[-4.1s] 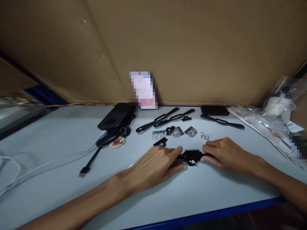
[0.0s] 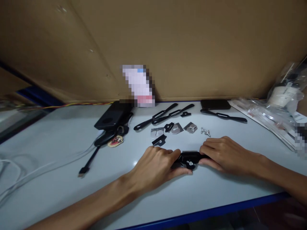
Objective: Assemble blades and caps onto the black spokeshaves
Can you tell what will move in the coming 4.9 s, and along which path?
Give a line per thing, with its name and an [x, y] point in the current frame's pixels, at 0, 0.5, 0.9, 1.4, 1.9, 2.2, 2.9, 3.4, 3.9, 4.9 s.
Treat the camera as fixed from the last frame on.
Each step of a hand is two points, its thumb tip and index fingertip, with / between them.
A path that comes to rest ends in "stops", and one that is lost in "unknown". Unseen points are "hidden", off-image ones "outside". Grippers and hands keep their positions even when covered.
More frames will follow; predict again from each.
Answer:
black spokeshave with fitted blade and cap: [190, 158] [190, 159] [189, 159] [190, 159] [190, 160] [190, 161] [190, 158] [192, 159] [192, 159] [250, 136]
left hand: [193, 170]/[171, 164] [191, 170]/[172, 163] [190, 168]/[171, 163] [192, 168]/[171, 164] [192, 170]/[172, 164] [192, 171]/[172, 163] [194, 170]/[174, 164] [194, 170]/[173, 165] [194, 171]/[175, 165] [161, 121]/[164, 118]
right hand: [199, 161]/[204, 158] [201, 164]/[204, 160] [202, 165]/[202, 161] [203, 159]/[205, 157] [196, 168]/[197, 173] [195, 165]/[192, 161] [189, 165]/[196, 170] [203, 141]/[207, 148] [206, 160]/[204, 155] [212, 129]/[205, 123]

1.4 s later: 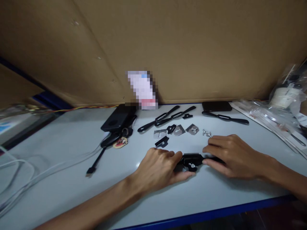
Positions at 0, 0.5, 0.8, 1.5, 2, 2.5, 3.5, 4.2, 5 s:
black spokeshave with fitted blade and cap: [192, 161] [192, 161] [191, 162] [191, 160] [193, 161] [194, 160] [252, 137] stops
slotted steel blade: [160, 134] [160, 134] [160, 134] [160, 134] [160, 134] [160, 134] hidden hidden [167, 131]
left hand: [194, 170]/[173, 165] [194, 172]/[174, 165] [194, 173]/[175, 165] [196, 171]/[176, 166] [196, 172]/[175, 167] [195, 172]/[177, 166] [163, 124]/[166, 120] [176, 142]/[184, 135] [163, 131]/[169, 128]
right hand: [204, 161]/[207, 159] [198, 170]/[198, 174] [197, 166]/[194, 163] [191, 166]/[198, 171] [204, 143]/[209, 149] [207, 162]/[206, 156] [214, 131]/[207, 125] [214, 131]/[212, 134] [221, 129]/[214, 130]

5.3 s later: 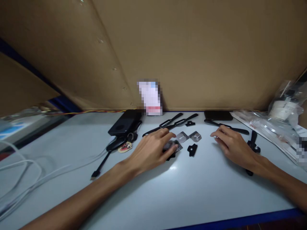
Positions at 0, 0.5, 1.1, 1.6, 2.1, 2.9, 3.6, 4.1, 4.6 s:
black spokeshave body: [180, 122] [180, 122] [180, 122] [180, 122] [180, 122] [176, 132] [175, 130] [174, 129] [184, 150]
slotted steel blade: [177, 146] [186, 152] [186, 152] [193, 152] [193, 153] [202, 159] stops
black spokeshave cap: [192, 149] [192, 149] [208, 139] [204, 145] [204, 145] [204, 145] [205, 145] [208, 144] [213, 139]
black spokeshave cap: [170, 155] [168, 154] [186, 138] stops
left hand: [175, 144]/[175, 139] [176, 146]/[182, 140] [177, 149]/[188, 135] [180, 160]/[194, 156] [171, 136]/[176, 127] [173, 135]/[170, 134] [169, 133]/[169, 131] [171, 131]/[165, 141] [180, 148]/[176, 153]
right hand: [218, 139]/[210, 138] [217, 151]/[196, 142] [224, 147]/[212, 144] [216, 137]/[208, 134] [202, 156]/[193, 147] [211, 147]/[205, 141] [208, 148]/[202, 142] [210, 145]/[208, 145] [221, 139]/[213, 136]

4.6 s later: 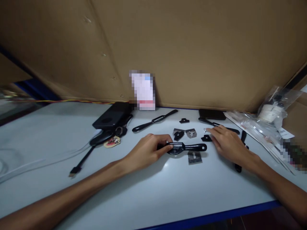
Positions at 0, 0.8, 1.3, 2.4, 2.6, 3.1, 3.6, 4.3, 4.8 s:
black spokeshave body: [176, 148] [174, 136] [178, 149] [182, 163] [180, 153] [178, 155] [180, 163] [183, 163] [184, 164]
slotted steel blade: [195, 157] [192, 142] [192, 141] [192, 141] [192, 141] [192, 141] [192, 141] [192, 142] [198, 148]
black spokeshave cap: [206, 138] [206, 138] [207, 138] [208, 137] [209, 132] [193, 125] [208, 141] hidden hidden
left hand: [172, 145]/[168, 150] [174, 138]/[167, 144] [176, 151]/[172, 153] [177, 159]/[180, 158] [177, 154]/[180, 153] [177, 155]/[180, 154] [175, 161]/[179, 162] stops
right hand: [213, 138]/[206, 134] [204, 149]/[196, 149] [207, 140]/[207, 138] [206, 137]/[204, 136] [208, 131]/[212, 129] [191, 126]/[193, 121] [209, 140]/[205, 138] [196, 145]/[187, 134] [199, 154]/[195, 142]

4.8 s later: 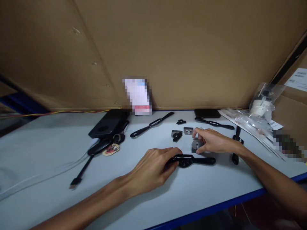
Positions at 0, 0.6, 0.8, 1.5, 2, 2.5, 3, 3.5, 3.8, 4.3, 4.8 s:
slotted steel blade: [196, 146] [184, 149] [184, 151] [184, 162] [183, 162] [184, 162] hidden hidden hidden hidden hidden
black spokeshave cap: hidden hidden hidden [204, 135] [203, 135] [197, 139] [183, 161] [184, 160] [185, 159] [185, 160] [186, 162]
small silver screw: [202, 129] [202, 129] [202, 129] [202, 129] [202, 129] [202, 129] [202, 129] [202, 129] [200, 130] [186, 153] [183, 159]
left hand: [176, 161]/[182, 160] [175, 161]/[177, 156] [173, 162]/[176, 156] [177, 160]/[176, 156] [177, 159]/[181, 150] [179, 159]/[182, 151] [174, 153]/[182, 148] [177, 157]/[181, 149] [179, 158]/[182, 150] [179, 157]/[181, 151] [179, 158]/[181, 155]
right hand: [198, 151]/[193, 141] [187, 150]/[185, 143] [187, 152]/[183, 147] [202, 127]/[200, 129] [203, 135]/[209, 138] [199, 141]/[202, 140] [185, 159]/[187, 161] [203, 122]/[202, 124] [202, 131]/[199, 134] [187, 149]/[188, 152] [183, 156]/[184, 162]

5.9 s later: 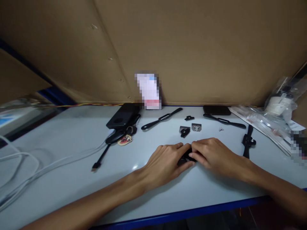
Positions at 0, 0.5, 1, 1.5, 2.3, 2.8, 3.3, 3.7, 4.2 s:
left hand: [192, 160]/[187, 154] [189, 159]/[188, 156] [188, 160]/[184, 157] [190, 161]/[184, 159] [190, 160]/[184, 159] [187, 160]/[184, 160] [190, 161]/[185, 157] stops

